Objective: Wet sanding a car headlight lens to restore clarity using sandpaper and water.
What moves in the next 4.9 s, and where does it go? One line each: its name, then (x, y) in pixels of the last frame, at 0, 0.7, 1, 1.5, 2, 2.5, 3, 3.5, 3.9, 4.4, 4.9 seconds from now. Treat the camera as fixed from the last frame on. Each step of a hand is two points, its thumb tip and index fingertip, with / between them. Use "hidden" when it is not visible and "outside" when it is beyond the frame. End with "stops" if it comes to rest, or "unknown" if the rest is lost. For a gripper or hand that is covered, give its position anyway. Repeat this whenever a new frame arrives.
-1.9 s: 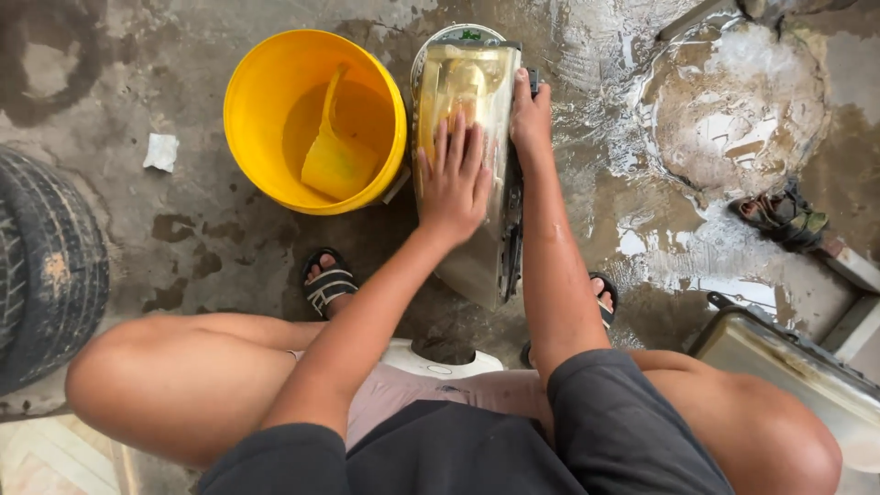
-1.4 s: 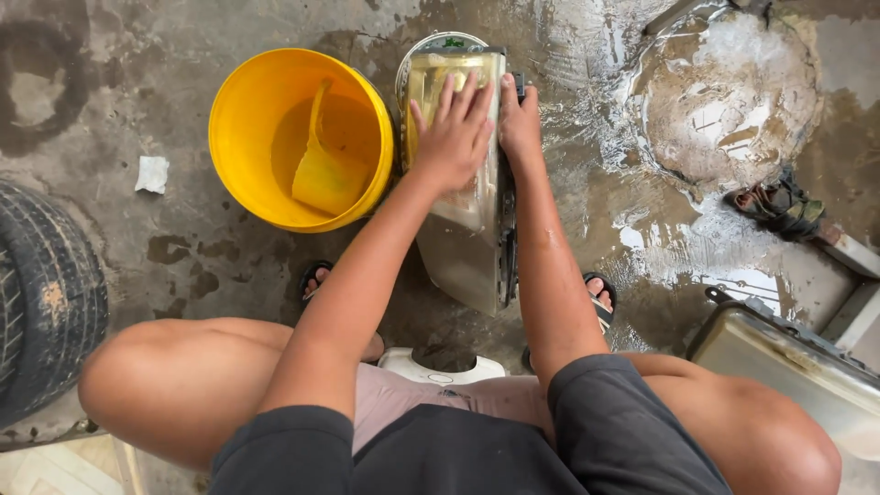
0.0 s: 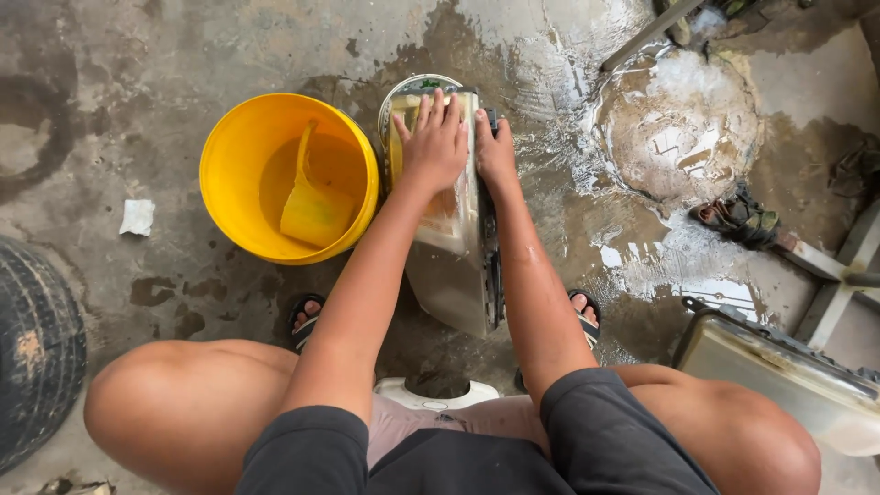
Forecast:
dark red sandpaper piece: hidden (438, 212) (440, 157) (437, 188) (437, 152) (442, 208) (436, 214) (430, 220) (439, 175) (442, 163) (455, 149)
left hand: (463, 124)/(456, 97) (469, 235)/(441, 192) (482, 171)/(446, 126) (489, 237)/(455, 179) (487, 180)/(461, 135) (490, 258)/(465, 204) (491, 147)/(466, 115) (481, 264)/(443, 207) (486, 208)/(456, 158) (490, 189)/(452, 145) (492, 161)/(464, 124)

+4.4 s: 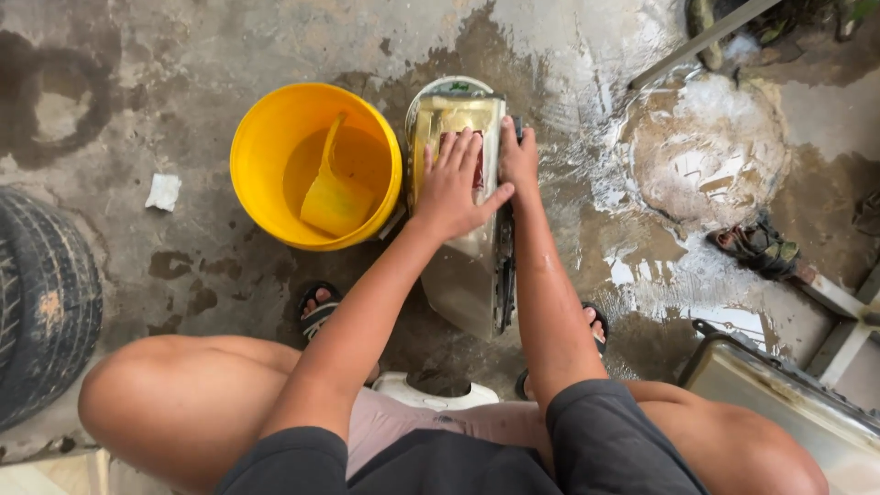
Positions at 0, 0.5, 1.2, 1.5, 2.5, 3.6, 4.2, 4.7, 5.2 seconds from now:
dark red sandpaper piece: (466, 155) (480, 143) (483, 149) (486, 151) (491, 125) (483, 129) (480, 133) (481, 135) (476, 155)
yellowed car headlight with amber reflector: (462, 212) (465, 209) (489, 216) (494, 210) (482, 213) stops
left hand: (513, 185)/(478, 139) (517, 158)/(491, 120) (502, 155)/(491, 127) (522, 177)/(499, 136) (520, 129)/(499, 106) (520, 129)/(494, 106) (521, 142)/(491, 111) (517, 129)/(490, 111) (519, 166)/(493, 129)
right hand: (503, 114)/(506, 135) (509, 114)/(511, 134) (528, 115)/(534, 134) (533, 113)/(547, 125) (528, 120)/(532, 129) (529, 122)/(531, 126) stops

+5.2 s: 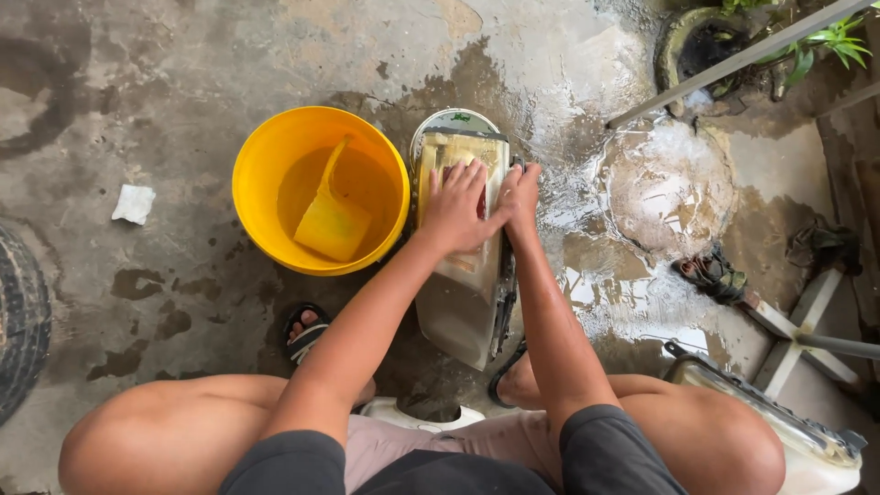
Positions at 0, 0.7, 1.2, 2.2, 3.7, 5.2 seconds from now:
dark red sandpaper piece: (470, 193) (472, 150) (465, 175) (473, 171) (480, 136) (474, 149)
left hand: (515, 207)/(485, 167) (509, 168)/(481, 144) (518, 202)/(481, 172) (531, 203)/(499, 166) (532, 162)/(505, 136) (522, 190)/(501, 147)

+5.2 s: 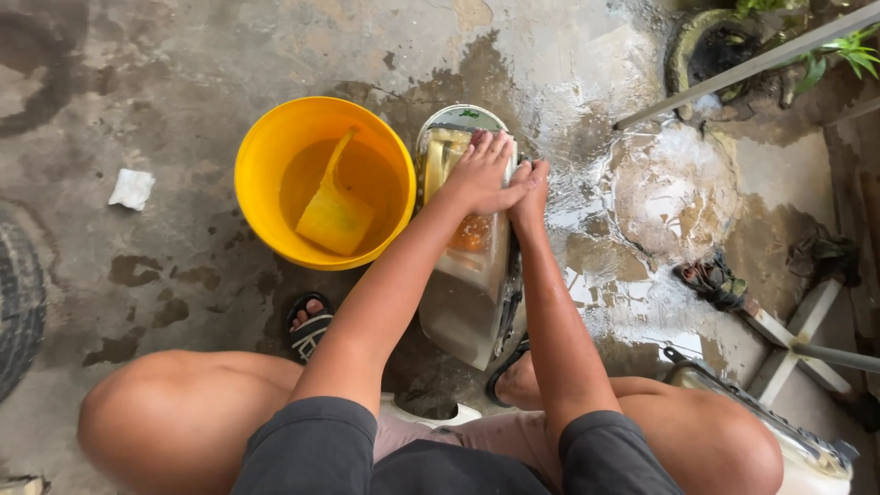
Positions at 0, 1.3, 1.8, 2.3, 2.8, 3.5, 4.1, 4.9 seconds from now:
dark red sandpaper piece: (483, 144) hidden (458, 175) (467, 166) (475, 158) (471, 159) (468, 161) (498, 112)
yellowed car headlight with amber reflector: (467, 245) (469, 245) (470, 241) (465, 237) (465, 236) (471, 225) (463, 230) (471, 224)
left hand: (530, 189)/(510, 144) (513, 163)/(480, 135) (512, 207)/(486, 173) (535, 159)/(511, 123) (518, 194)/(499, 161) (540, 150)/(517, 113) (515, 202)/(490, 163) (547, 148)/(522, 112)
right hand: (527, 161)/(526, 164) (524, 160)/(524, 164) (525, 158)/(527, 163) (527, 155)/(527, 158) (519, 151)/(522, 155) (526, 146)/(523, 152) (517, 146)/(520, 148) (529, 143)/(524, 149)

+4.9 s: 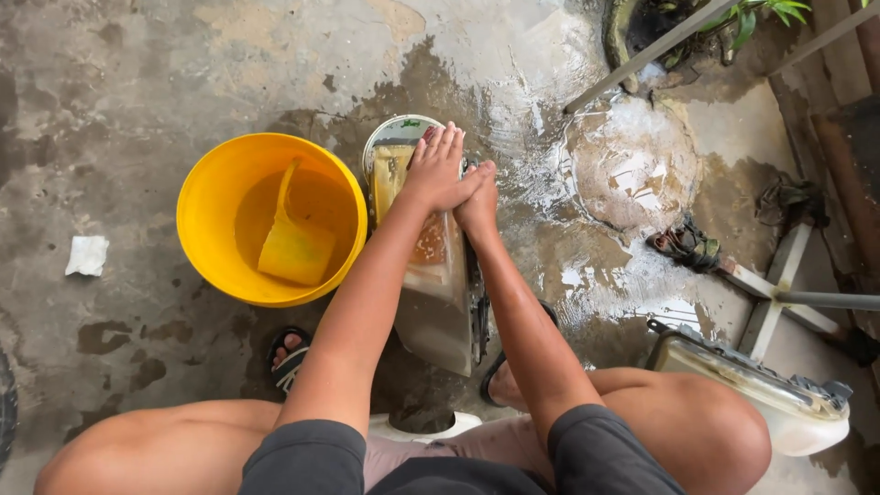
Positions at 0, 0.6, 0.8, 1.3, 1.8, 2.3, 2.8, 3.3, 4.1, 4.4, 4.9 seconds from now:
dark red sandpaper piece: (433, 140) (416, 192) (422, 175) (429, 154) (423, 196) (414, 201) (405, 206) (411, 165) (403, 158) (408, 197) (409, 163)
left hand: (488, 170)/(459, 134) (467, 231)/(437, 195) (471, 202)/(442, 172) (483, 191)/(454, 151) (468, 240)/(446, 196) (476, 170)/(448, 139) (456, 246)/(425, 203) (442, 162)/(417, 149) (439, 159)/(399, 136) (447, 197)/(412, 176) (439, 157)/(407, 141)

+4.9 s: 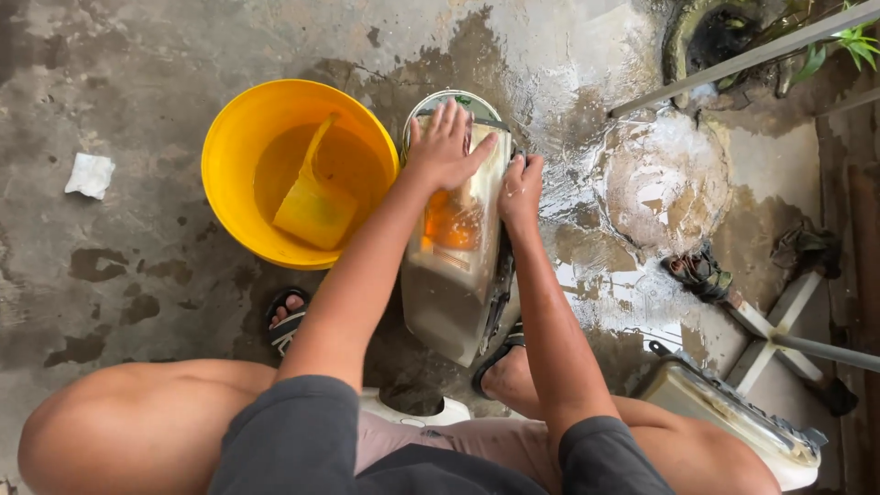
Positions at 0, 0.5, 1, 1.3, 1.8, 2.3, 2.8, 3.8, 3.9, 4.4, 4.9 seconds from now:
dark red sandpaper piece: (459, 135) (447, 128) (449, 136) (449, 133) (458, 136) (469, 149) (473, 160) (481, 166) (477, 173) (492, 156) (495, 167)
left hand: (497, 136)/(460, 110) (499, 145)/(444, 108) (504, 147)/(446, 122) (503, 139)/(443, 118) (504, 147)/(453, 121) (508, 173)/(465, 131) (508, 159)/(459, 129) (530, 218)/(489, 163) (514, 226)/(481, 171) (530, 194)/(499, 151) (530, 207)/(497, 161)
right hand: (515, 156)/(514, 161) (525, 162)/(520, 164) (520, 158)/(522, 162) (522, 158)/(522, 163) (517, 159)/(517, 161) (516, 154)/(515, 156) (514, 156)/(513, 159) (509, 147)/(509, 148) (509, 147)/(510, 149) (513, 147)/(516, 146) (522, 143)/(522, 142)

